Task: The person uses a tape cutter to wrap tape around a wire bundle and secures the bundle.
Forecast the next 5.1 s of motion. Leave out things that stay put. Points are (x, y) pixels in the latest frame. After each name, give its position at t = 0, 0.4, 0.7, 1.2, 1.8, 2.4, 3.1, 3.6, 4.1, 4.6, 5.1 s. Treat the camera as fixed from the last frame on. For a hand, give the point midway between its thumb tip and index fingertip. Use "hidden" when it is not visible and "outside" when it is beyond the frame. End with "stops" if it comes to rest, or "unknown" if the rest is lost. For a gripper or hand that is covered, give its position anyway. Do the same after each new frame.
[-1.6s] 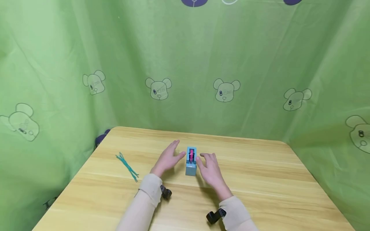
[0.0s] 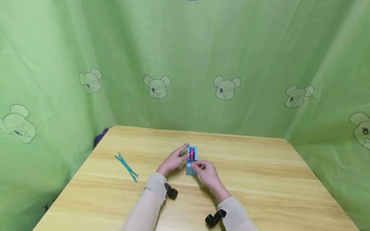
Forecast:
right hand: (201, 164) (200, 164) (200, 163) (199, 162) (200, 161) (200, 163) (201, 166) (201, 169) (200, 173) (200, 175) (200, 177)

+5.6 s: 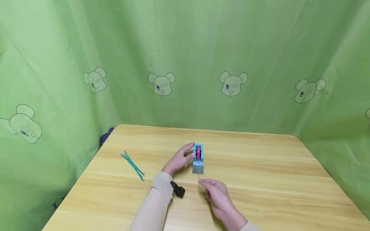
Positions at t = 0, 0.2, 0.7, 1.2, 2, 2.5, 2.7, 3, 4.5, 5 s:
left hand: (204, 147) (204, 147) (204, 147) (204, 147) (203, 147) (198, 148) (195, 148) (191, 149) (177, 154) (173, 153)
right hand: (207, 180) (206, 181) (206, 185) (209, 186) (207, 189) stops

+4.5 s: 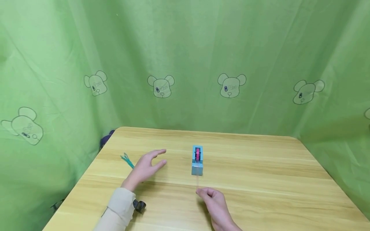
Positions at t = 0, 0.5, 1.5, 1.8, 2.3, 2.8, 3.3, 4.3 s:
left hand: (176, 155) (172, 154) (159, 155) (154, 154) (148, 156) (143, 158) (141, 162) (139, 166)

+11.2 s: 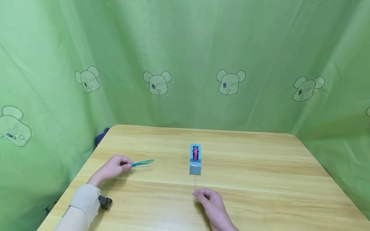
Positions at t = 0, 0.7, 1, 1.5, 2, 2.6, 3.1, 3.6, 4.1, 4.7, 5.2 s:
bundle of teal wire ties: (132, 165) (136, 165) (139, 166) (143, 166) (147, 169) (150, 170) (153, 176) (156, 178) (159, 180) (164, 181) (169, 181)
left hand: (143, 165) (146, 166) (149, 166) (152, 166) (157, 169) (160, 171) (162, 176) (165, 178) (168, 180) (173, 180) (177, 182)

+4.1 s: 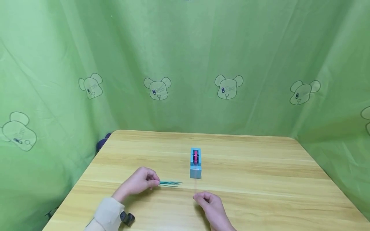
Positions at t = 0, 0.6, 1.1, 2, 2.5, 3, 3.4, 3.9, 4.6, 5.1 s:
bundle of teal wire ties: (160, 183) (165, 184) (169, 184) (176, 186) (180, 186) (183, 186) (185, 186) (188, 189) (191, 190) (192, 191)
left hand: (169, 183) (174, 183) (178, 184) (185, 186) (189, 186) (192, 186) (193, 186) (196, 188) (199, 190) (200, 190)

